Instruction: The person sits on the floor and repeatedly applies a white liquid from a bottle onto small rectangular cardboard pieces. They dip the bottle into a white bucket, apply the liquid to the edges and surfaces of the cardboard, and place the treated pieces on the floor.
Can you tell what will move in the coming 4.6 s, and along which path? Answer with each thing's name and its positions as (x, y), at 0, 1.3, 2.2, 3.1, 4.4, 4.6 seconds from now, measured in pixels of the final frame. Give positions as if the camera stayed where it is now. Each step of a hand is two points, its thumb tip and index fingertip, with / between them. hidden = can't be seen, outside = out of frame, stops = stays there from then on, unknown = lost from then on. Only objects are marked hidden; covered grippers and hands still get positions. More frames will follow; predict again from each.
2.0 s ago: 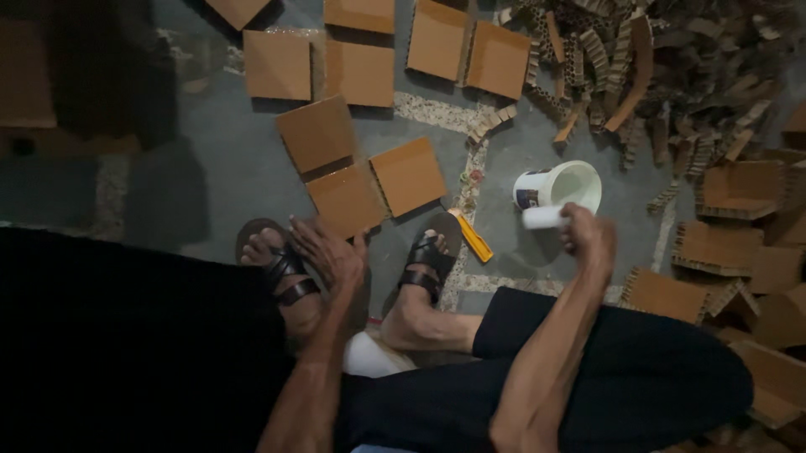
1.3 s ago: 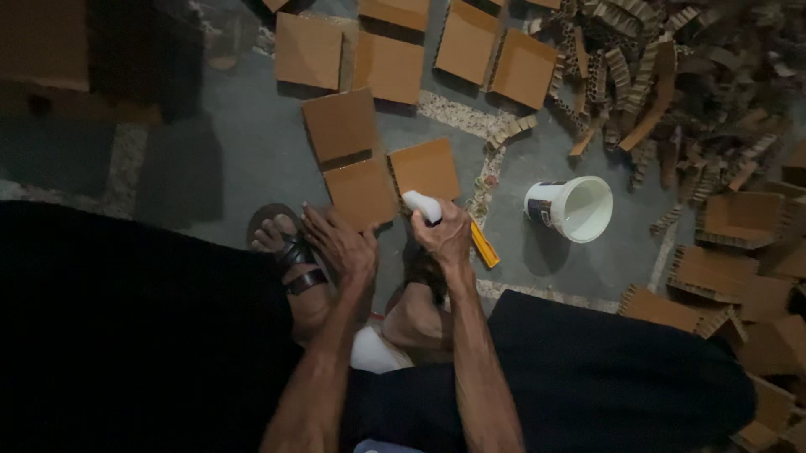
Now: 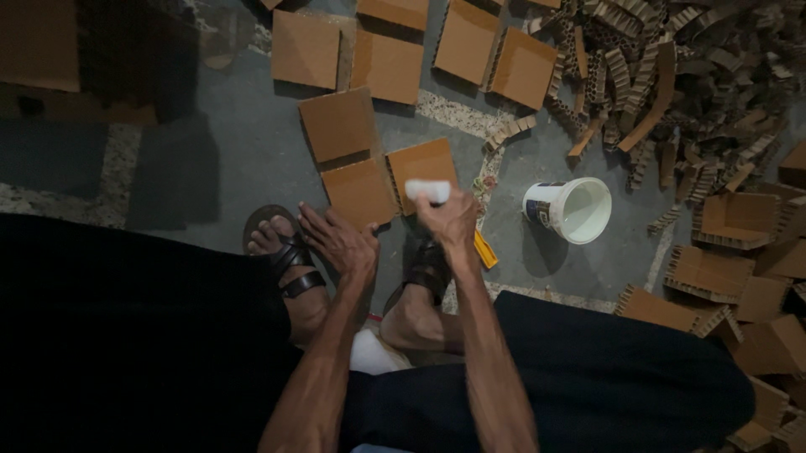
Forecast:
white bottle-shaped applicator: (428, 191) (622, 233) (563, 238) (532, 247) (525, 233) (525, 233)
three-panel honeycomb cardboard piece: (365, 169) (365, 169) (365, 169) (365, 169) (361, 172) (345, 167)
left hand: (372, 224)/(328, 211) (372, 227)/(325, 208) (368, 225)/(324, 209) (369, 229)/(324, 213) (369, 225)/(324, 213) (349, 218)/(314, 214)
right hand: (421, 193)/(429, 183) (609, 230)/(610, 229) (567, 240)/(583, 232) (511, 241)/(534, 238) (439, 183)/(458, 159) (424, 173)/(438, 143)

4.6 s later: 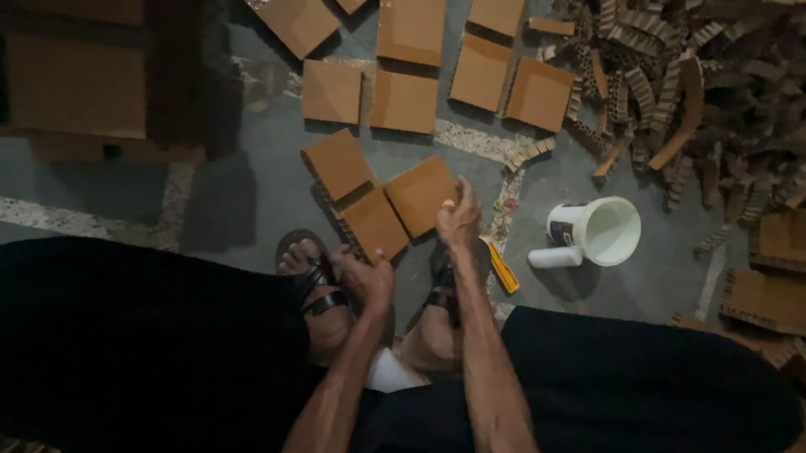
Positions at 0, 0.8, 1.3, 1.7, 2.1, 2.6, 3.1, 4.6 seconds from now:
three-panel honeycomb cardboard piece: (373, 199) (318, 180) stops
three-panel honeycomb cardboard piece: (501, 63) (501, 63) (509, 64) (562, 53) (503, 152) (475, 170) (473, 168) (467, 173)
left hand: (376, 247)/(344, 244) (392, 217)/(345, 191) (427, 231)/(396, 196) (425, 229)/(395, 194) (421, 235)/(396, 200) (450, 261)/(453, 215) (441, 247)/(445, 211) (463, 138)/(479, 134)
right hand: (448, 201)/(461, 172) (490, 122)/(521, 104) (532, 99)/(600, 82) (593, 62)/(627, 47) (565, 188)/(576, 175) (511, 206)/(532, 195) (485, 203)/(514, 192) (483, 199)/(511, 190)

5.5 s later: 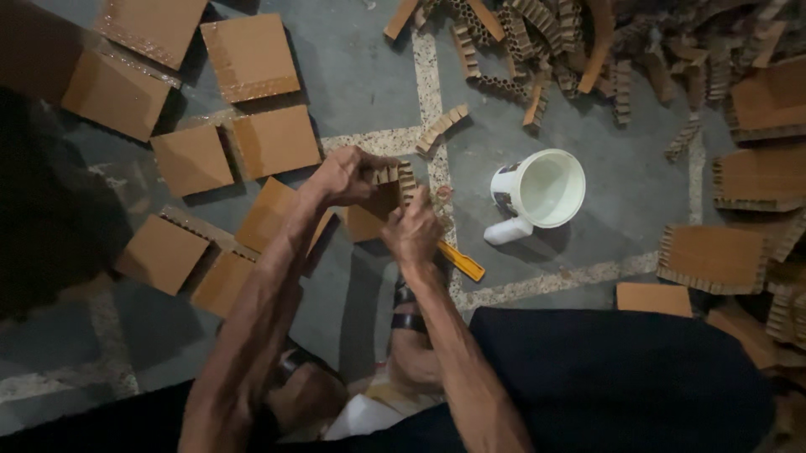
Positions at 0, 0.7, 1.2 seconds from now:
left hand: (376, 189)/(394, 160) (403, 186)/(391, 157) (412, 197)/(394, 168)
right hand: (399, 205)/(420, 186) (397, 217)/(417, 192) (446, 201)/(451, 202)

